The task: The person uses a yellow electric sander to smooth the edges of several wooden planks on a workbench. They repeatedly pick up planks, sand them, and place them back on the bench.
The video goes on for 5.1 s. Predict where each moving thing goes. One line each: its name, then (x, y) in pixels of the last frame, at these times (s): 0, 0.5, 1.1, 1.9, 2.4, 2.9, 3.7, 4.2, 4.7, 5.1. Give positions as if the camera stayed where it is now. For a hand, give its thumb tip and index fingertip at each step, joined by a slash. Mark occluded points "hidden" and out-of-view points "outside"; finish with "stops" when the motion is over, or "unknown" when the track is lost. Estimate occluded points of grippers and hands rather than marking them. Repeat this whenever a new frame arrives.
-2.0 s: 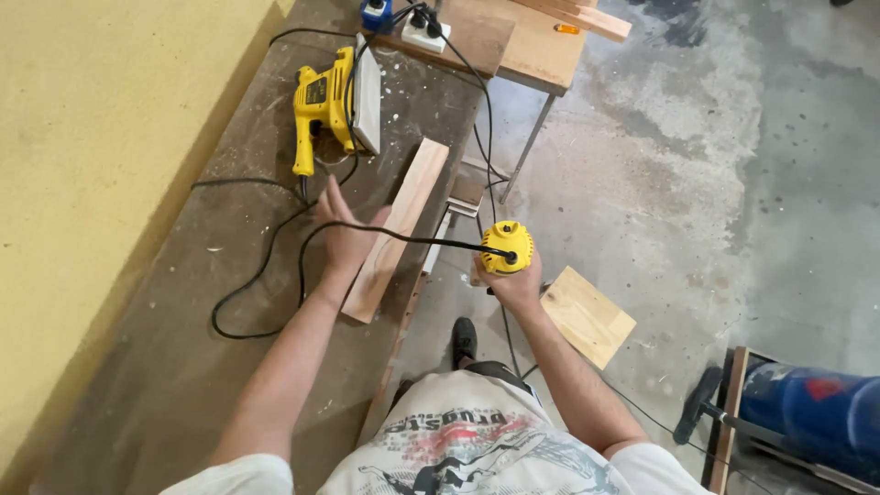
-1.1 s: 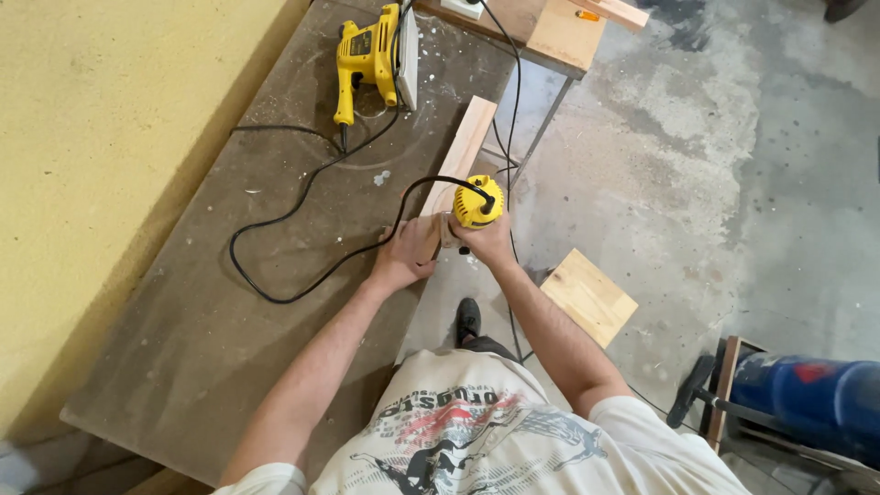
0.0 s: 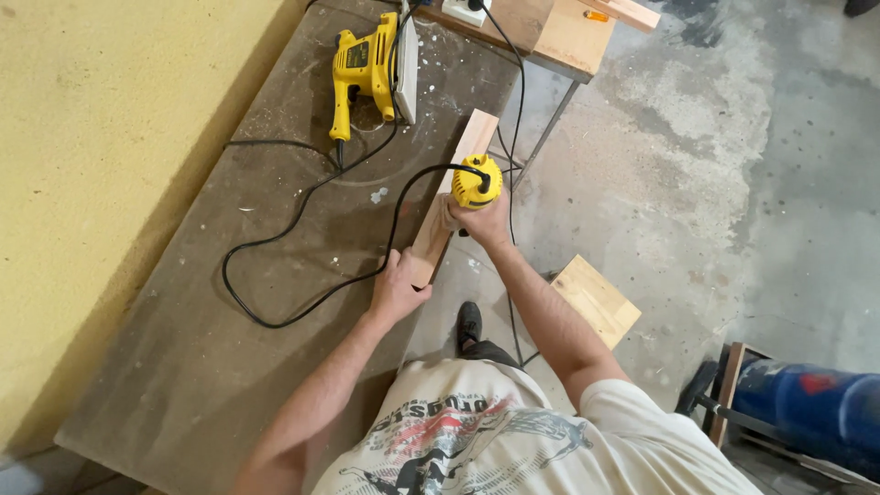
yellow corded trim router: (474, 186) (505, 104) (531, 68) (568, 248) (516, 237) (471, 232) (460, 220) (496, 147) (523, 74) (557, 93)
light wooden plank: (450, 198) (447, 200) (448, 196) (427, 193) (455, 208) (453, 201) (456, 191) (449, 202) stops
left hand: (427, 291)/(412, 254) (425, 296)/(410, 254) (426, 287)/(406, 250) (410, 277)/(386, 240) (432, 288)/(387, 235) (426, 295)/(381, 245) (423, 294)/(409, 260) (420, 296)/(407, 257) (422, 292)/(405, 258) (417, 292)/(395, 266)
right hand: (450, 199)/(471, 176) (478, 119)/(506, 95) (506, 73)/(538, 51) (526, 254)/(553, 248) (481, 246)/(503, 231) (442, 244)/(463, 224) (433, 232)/(452, 212) (469, 167)/(491, 145) (499, 82)/(522, 68) (523, 102)/(556, 83)

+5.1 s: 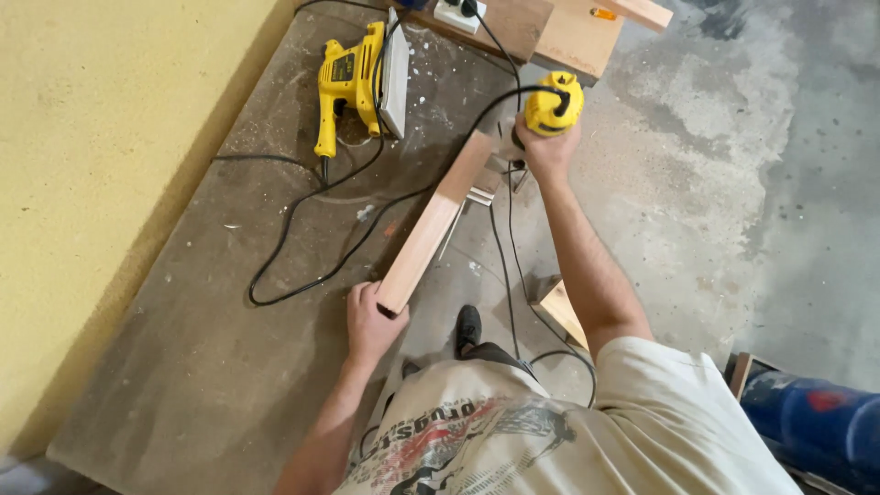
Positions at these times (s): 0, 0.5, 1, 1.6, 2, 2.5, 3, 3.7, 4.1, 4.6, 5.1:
yellow corded trim router: (549, 110) (544, 221) (537, 264) (549, 277) (542, 272) (450, 272) (424, 272) (419, 259) (430, 239) (440, 226) (457, 213)
light wooden plank: (436, 223) (304, 347) (303, 389) (398, 286) (411, 240) (411, 240) (411, 231) (405, 246) (395, 274) (376, 314) (365, 340)
left hand: (402, 311)/(380, 286) (333, 355)/(293, 317) (413, 323)/(391, 299) (458, 213)/(428, 194) (407, 153)/(396, 140) (353, 301)/(334, 274) (395, 331)/(376, 284) (385, 336)/(370, 298) (375, 363)/(363, 316) (346, 406)/(333, 357) (317, 431)/(311, 381)
right hand: (513, 118)/(547, 99) (506, 227)/(532, 216) (496, 266)/(522, 257) (507, 285)/(535, 276) (507, 276)/(530, 267) (419, 285)/(435, 271) (398, 288)/(415, 270) (390, 273)/(413, 253) (404, 252)/(425, 236) (412, 240)/(431, 223) (430, 228)/(454, 207)

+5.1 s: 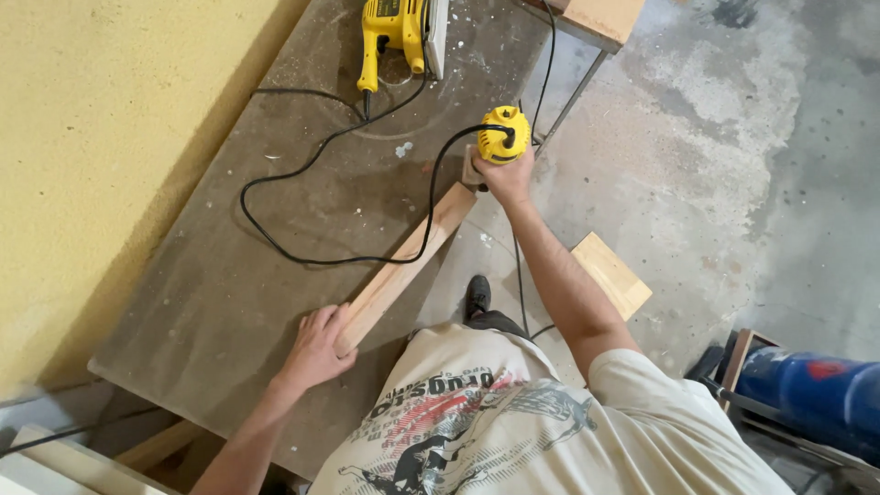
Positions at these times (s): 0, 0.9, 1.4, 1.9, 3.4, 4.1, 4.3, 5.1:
yellow corded trim router: (502, 139) (530, 284) (505, 323) (505, 356) (434, 379) (395, 330) (433, 376) (506, 401)
light wooden plank: (401, 269) (352, 328) (342, 337) (342, 337) (349, 354) (351, 354) (352, 350) (330, 374)
left hand: (353, 355)/(349, 306) (346, 301)/(317, 283) (470, 245)/(468, 240) (454, 270)/(458, 240) (321, 318)/(288, 308) (314, 320)/(288, 306) (316, 317)/(289, 304) (285, 350)/(271, 335)
right hand: (473, 154)/(499, 132) (516, 305)/(509, 289) (495, 356)/(493, 333) (494, 387)/(475, 356) (425, 402)/(408, 381) (391, 360)/(375, 336) (426, 401)/(405, 381) (494, 424)/(482, 394)

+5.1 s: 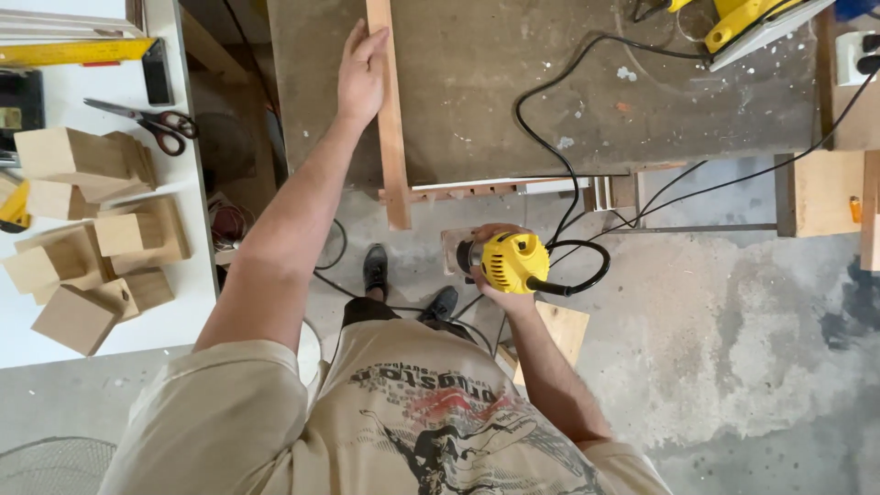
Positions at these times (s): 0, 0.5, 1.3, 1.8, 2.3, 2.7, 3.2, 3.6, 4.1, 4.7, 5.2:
yellow corded trim router: (507, 260) (504, 254) (469, 229) (476, 155) (470, 228) (509, 258) (509, 257) (480, 232) (455, 210) (461, 165) (477, 264)
light wooden plank: (389, 107) (398, 109) (422, 119) (428, 120) (428, 122) (398, 110) (410, 105) stops
left hand: (385, 50)/(388, 28) (396, 72)/(373, 37) (431, 71)/(419, 37) (428, 67)/(426, 38) (426, 69)/(427, 40) (438, 116)/(460, 57) (410, 184)/(452, 160) (427, 59)/(424, 16) (424, 52)/(423, 16) (427, 52)/(426, 16) (427, 65)/(415, 8)
right hand: (475, 265)/(502, 234) (472, 259)/(497, 228) (438, 236)/(462, 203) (443, 170)/(457, 139) (439, 241)/(457, 203) (479, 262)/(505, 234) (471, 262)/(489, 237) (450, 240)/(474, 209) (426, 216)/(445, 185) (428, 176)/(441, 144) (443, 271)/(472, 235)

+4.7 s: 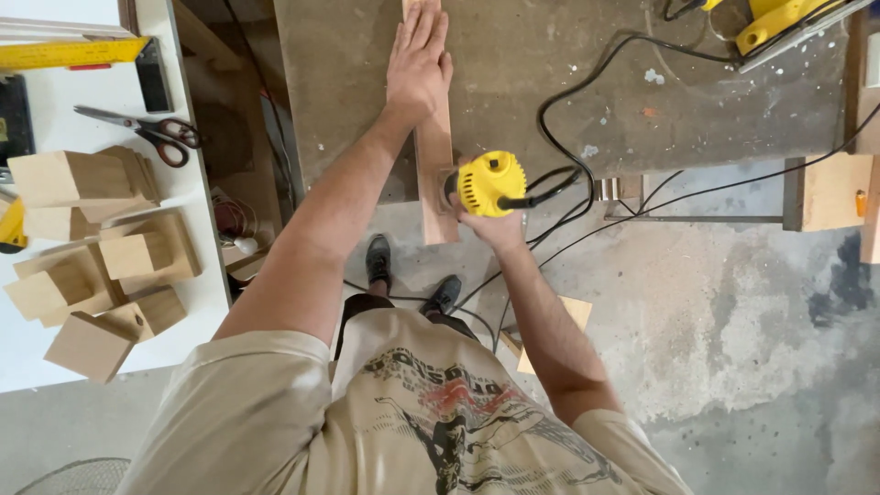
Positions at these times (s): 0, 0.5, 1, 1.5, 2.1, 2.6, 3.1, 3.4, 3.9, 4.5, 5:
yellow corded trim router: (487, 184) (514, 302) (543, 304) (526, 297) (509, 277) (503, 182) (505, 264) (509, 316) (544, 305) (571, 324) (681, 215)
light wooden plank: (432, 122) (426, 116) (377, 118) (422, 139) (447, 142) (450, 139) (450, 138) (448, 133) (430, 85) stops
left hand: (444, 53)/(444, 13) (444, 66)/(433, 5) (361, 60)/(362, 37) (439, 83)/(426, 44) (455, 88)/(446, 54) (456, 85)/(449, 50) (451, 85)/(451, 49) (449, 75)/(449, 43) (575, 293)/(593, 276) (533, 352)/(602, 289) (657, 209)/(696, 186)
right hand: (452, 196)/(466, 162) (476, 306)/(506, 269) (505, 301)/(534, 274) (491, 295)/(518, 264) (474, 280)/(499, 247) (467, 195)/(480, 164) (469, 277)/(483, 236) (471, 321)/(492, 284) (501, 306)/(540, 271) (514, 308)/(582, 266) (581, 272)/(689, 214)

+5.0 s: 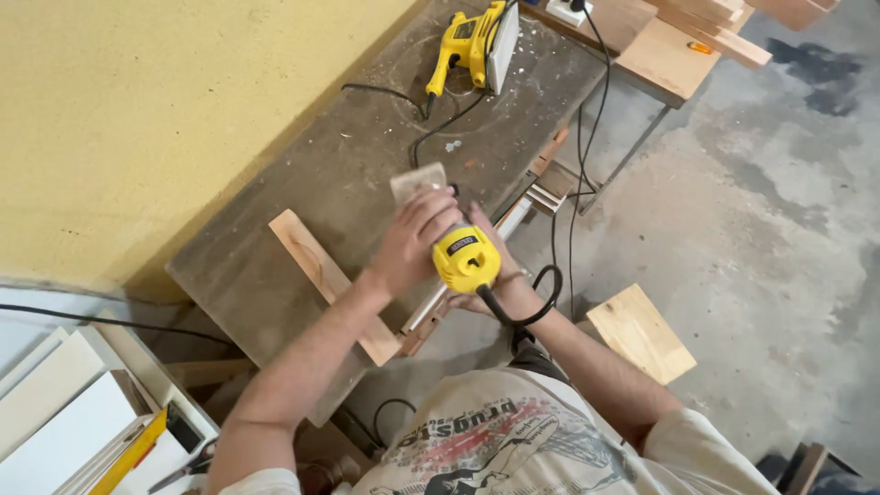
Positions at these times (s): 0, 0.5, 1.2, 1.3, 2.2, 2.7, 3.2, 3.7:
yellow corded trim router: (451, 239) (366, 141) (367, 142) (371, 142) (371, 142) (371, 142) (371, 142) (374, 153)
left hand: (462, 239)/(460, 211) (380, 143)/(377, 138) (374, 151)/(383, 142) (393, 137)/(405, 126) outside outside (476, 291)/(478, 293) (503, 417)/(507, 428)
right hand: (449, 317)/(468, 229) (590, 247)/(592, 251) (606, 201)/(606, 208) (613, 143)/(611, 151) (579, 22)/(589, 1) outside (421, 107)/(418, 103) (383, 164)/(381, 160)

